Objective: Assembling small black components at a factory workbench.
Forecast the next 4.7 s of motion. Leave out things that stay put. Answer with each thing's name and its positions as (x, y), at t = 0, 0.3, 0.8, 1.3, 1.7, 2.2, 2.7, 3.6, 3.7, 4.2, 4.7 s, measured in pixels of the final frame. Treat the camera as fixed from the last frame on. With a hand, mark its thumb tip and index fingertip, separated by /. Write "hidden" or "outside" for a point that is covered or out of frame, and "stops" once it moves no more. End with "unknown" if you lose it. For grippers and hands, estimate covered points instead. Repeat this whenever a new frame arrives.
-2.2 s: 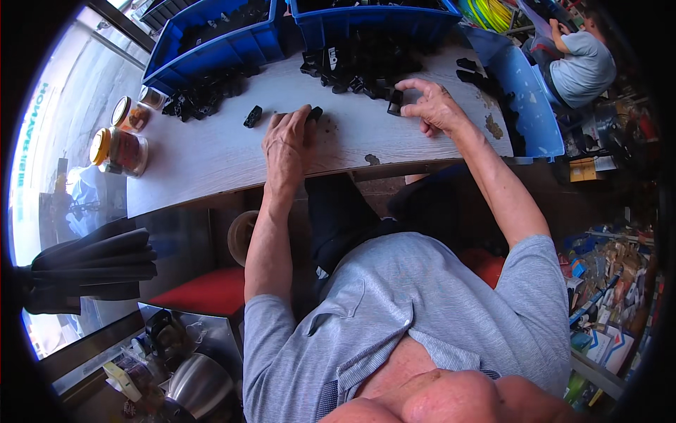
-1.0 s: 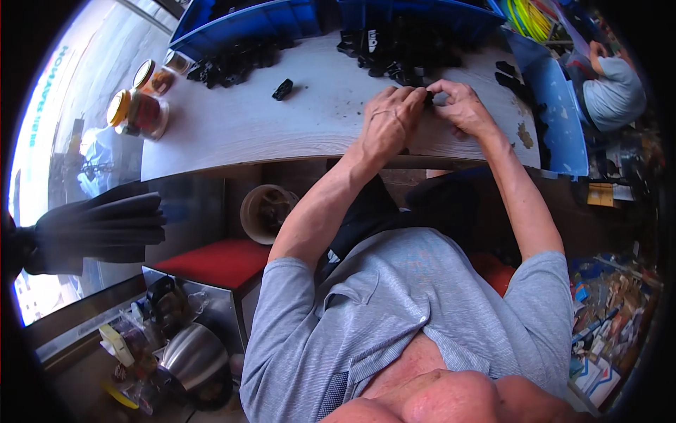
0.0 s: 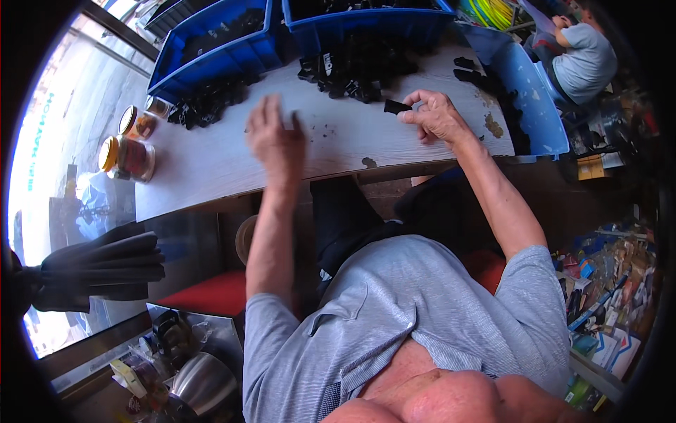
black rectangular plastic housing: (396, 107) (455, 77) hidden hidden hidden hidden hidden hidden hidden hidden hidden
small black plastic insert: (262, 120) (267, 118) (321, 117) (320, 116) (314, 117) (393, 112) hidden hidden hidden hidden hidden
black rectangular plastic housing: hidden hidden hidden (432, 57) (434, 86) (416, 106) (425, 111) (418, 101) (420, 96) (480, 87) hidden
left hand: (293, 116)/(281, 97) (265, 132)/(263, 114) (315, 131)/(316, 113) (315, 130)/(317, 112) (312, 128)/(311, 110) (387, 121)/(390, 103) (405, 119)/(421, 102) (246, 88)/(242, 88) (241, 87)/(237, 86) (265, 96)/(258, 93) (276, 93)/(268, 95)
right hand: (401, 116)/(405, 105) (457, 83)/(461, 83) (445, 57)/(450, 66) (428, 51)/(433, 58) (435, 85)/(438, 87) (418, 115)/(419, 106) (422, 121)/(415, 108) (414, 109)/(422, 102) (418, 103)/(426, 98) (475, 75)/(478, 76) (438, 70)/(444, 62)

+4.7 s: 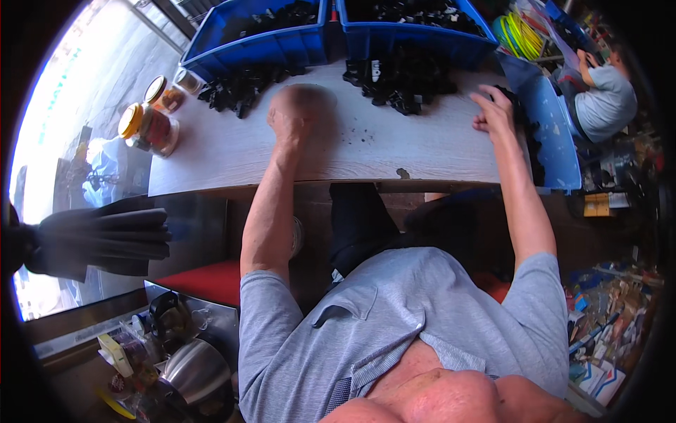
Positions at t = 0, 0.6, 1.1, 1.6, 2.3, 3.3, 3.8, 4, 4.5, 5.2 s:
small black plastic insert: (313, 92) (330, 100) (394, 109) (407, 125) (407, 125) hidden hidden hidden hidden hidden
black rectangular plastic housing: hidden (451, 98) (413, 116) (417, 124) (416, 124) (403, 127) (472, 104) hidden hidden hidden
small black plastic insert: hidden hidden hidden hidden hidden hidden hidden (306, 86) (298, 92) (314, 98)
left hand: (314, 90)/(305, 90) (331, 105)/(329, 95) (391, 116)/(389, 104) (396, 132)/(403, 117) (396, 134)/(406, 120) (332, 84)/(324, 68) (304, 83)/(299, 75) (304, 93)/(303, 88) (299, 95)/(294, 85) (310, 109)/(312, 90)
right hand: (472, 94)/(478, 87) (448, 96)/(453, 96) (416, 123)/(417, 122) (409, 131)/(411, 127) (409, 135)/(407, 118) (404, 137)/(409, 126) (471, 109)/(474, 108) (498, 108)/(501, 109) (423, 108)/(431, 102) (416, 105)/(426, 100)

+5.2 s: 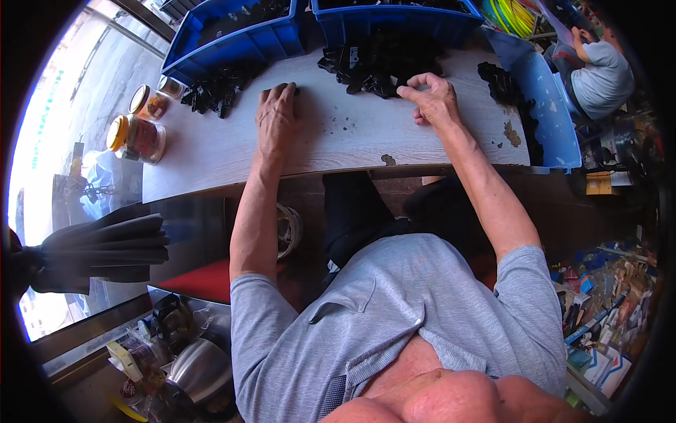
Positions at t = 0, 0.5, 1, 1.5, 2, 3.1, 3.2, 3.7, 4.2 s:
small black plastic insert: (295, 90) (300, 93) (299, 93) (301, 93) (301, 92) (359, 105) (361, 107) (383, 104) hidden
black rectangular plastic housing: hidden hidden hidden hidden (387, 97) (372, 114) (376, 112) (395, 104) (397, 106)
left hand: (291, 101)/(292, 81) (296, 102)/(294, 87) (296, 100)/(294, 87) (296, 98)/(294, 87) (297, 99)/(294, 86) (355, 112)/(349, 96) (362, 113)/(362, 97) (374, 114)/(378, 99) (380, 129)/(394, 99)
right hand: (400, 88)/(411, 81) (395, 94)/(402, 86) (387, 94)/(398, 95) (380, 93)/(397, 98) (387, 102)/(394, 91) (381, 118)/(386, 118) (383, 118)/(385, 113) (388, 116)/(384, 97) (393, 117)/(387, 104)

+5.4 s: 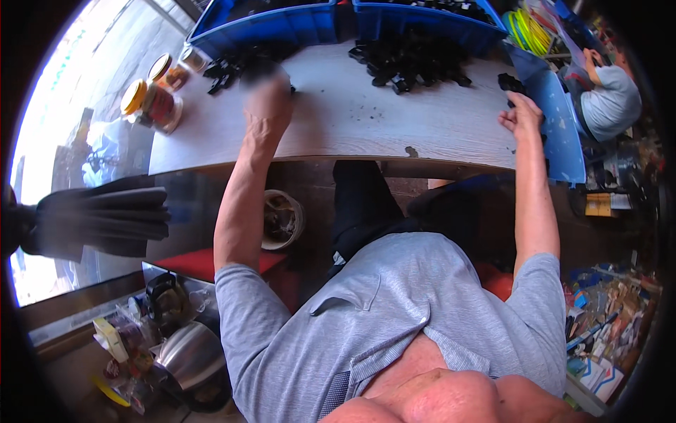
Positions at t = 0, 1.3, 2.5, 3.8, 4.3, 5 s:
small black plastic insert: (292, 89) (300, 96) (355, 107) (434, 108) hidden hidden
black rectangular plastic housing: (463, 80) (460, 83) (447, 95) (436, 111) (440, 112) (451, 98)
left hand: (278, 91)/(283, 78) (299, 100)/(299, 87) (349, 114)/(356, 98) (419, 107)/(437, 98) (417, 120)/(441, 103) (290, 77)/(284, 61)
right hand: (504, 91)/(508, 91) (459, 89)/(466, 84) (450, 103)/(454, 98) (438, 118)/(434, 104) (437, 120)/(432, 106) (452, 104)/(456, 100)

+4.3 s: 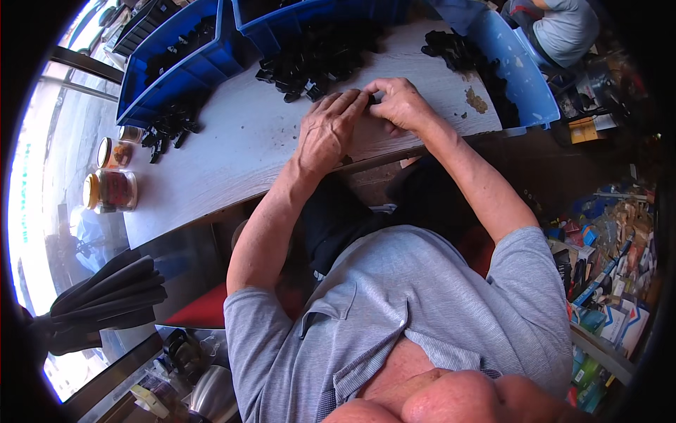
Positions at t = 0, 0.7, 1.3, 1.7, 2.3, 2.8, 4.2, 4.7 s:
black rectangular plastic housing: (375, 98) (383, 79) hidden hidden hidden hidden hidden hidden
small black plastic insert: hidden hidden hidden (266, 117) (268, 116) (292, 118) hidden hidden
black rectangular plastic housing: hidden hidden hidden hidden (383, 49) (390, 68) (388, 96) (447, 47)
left hand: (349, 118)/(367, 91) (213, 121)/(201, 110) (229, 144)/(227, 121) (260, 131)/(256, 113) (263, 128)/(261, 112) (289, 129)/(285, 111) (365, 118)/(381, 93) (361, 117)/(366, 103)
right hand: (371, 109)/(363, 95) (384, 85)/(390, 79) (455, 41)/(459, 44) (402, 46)/(411, 39) (386, 49)/(390, 51) (394, 75)/(399, 63) (388, 105)/(379, 93) (446, 55)/(452, 53)

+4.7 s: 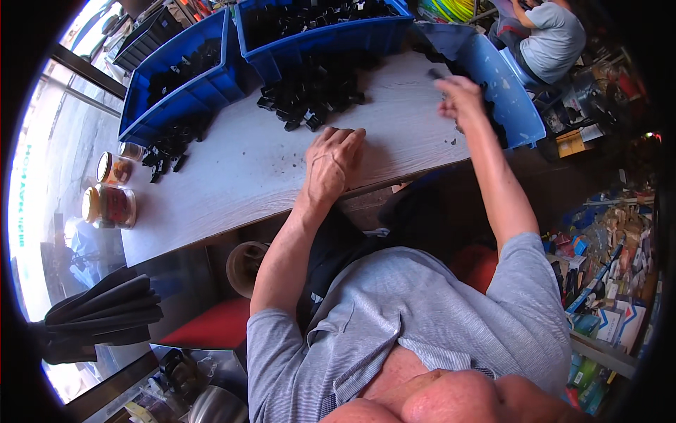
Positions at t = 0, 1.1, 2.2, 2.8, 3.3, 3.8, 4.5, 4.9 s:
small black plastic insert: hidden hidden (203, 136) (226, 137) (324, 127) (342, 123) hidden hidden
black rectangular plastic housing: hidden hidden (361, 99) (361, 105) (354, 120) (359, 122) (365, 120) (359, 125)
left hand: (355, 146)/(360, 133) (341, 134)/(342, 124) (200, 141)/(197, 140) (227, 144)/(221, 134) (323, 136)/(319, 122) (337, 133)/(336, 117) (348, 135)/(357, 117) (347, 146)/(354, 126)
right hand: (435, 83)/(441, 80) (443, 62)/(448, 59) (366, 103)/(373, 89) (359, 114)/(375, 114) (359, 126)/(363, 111) (360, 131)/(357, 118) (367, 130)/(359, 118) (363, 133)/(358, 123)

